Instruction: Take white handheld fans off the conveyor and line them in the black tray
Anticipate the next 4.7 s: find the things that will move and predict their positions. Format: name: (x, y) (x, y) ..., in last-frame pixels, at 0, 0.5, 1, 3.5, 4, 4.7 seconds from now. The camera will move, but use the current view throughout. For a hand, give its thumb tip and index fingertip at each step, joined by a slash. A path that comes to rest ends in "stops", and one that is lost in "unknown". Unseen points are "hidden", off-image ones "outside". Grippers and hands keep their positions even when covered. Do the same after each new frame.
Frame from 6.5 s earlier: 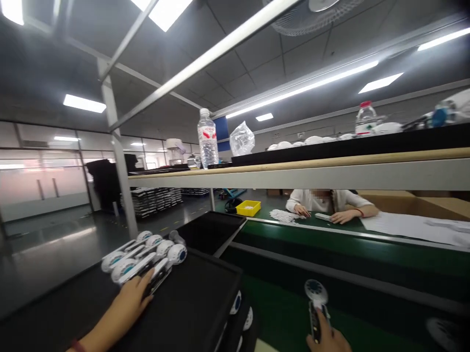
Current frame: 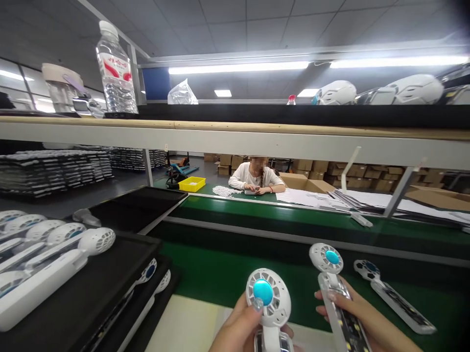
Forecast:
white handheld fan with blue hub: (270, 328) outside outside (42, 295) (60, 280) (77, 271)
white handheld fan with blue hub: (338, 298) (331, 344) outside (143, 309) (104, 285) (79, 290)
soccer-ball patterned handheld fan: (391, 296) (391, 296) (391, 296) (391, 296) (391, 296) (237, 267)

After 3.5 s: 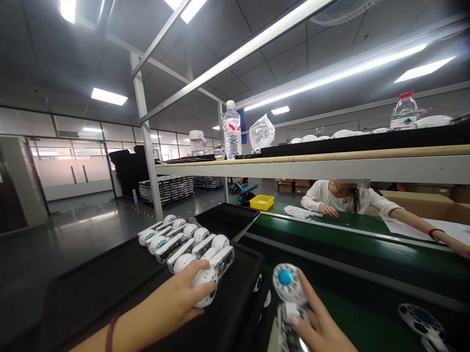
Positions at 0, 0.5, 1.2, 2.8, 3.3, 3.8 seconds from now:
white handheld fan with blue hub: (214, 272) (220, 265) (222, 261) stops
white handheld fan with blue hub: (292, 313) (240, 278) (233, 276) (243, 274) stops
soccer-ball patterned handheld fan: (433, 337) (433, 337) (365, 310) outside outside outside
left hand: (194, 305)/(214, 288) (220, 328)/(229, 276) (217, 302)/(233, 281) (397, 312)/(432, 339) unknown
right hand: (295, 293)/(298, 272) (237, 253)/(244, 241) (353, 315)/(363, 300) outside outside unknown

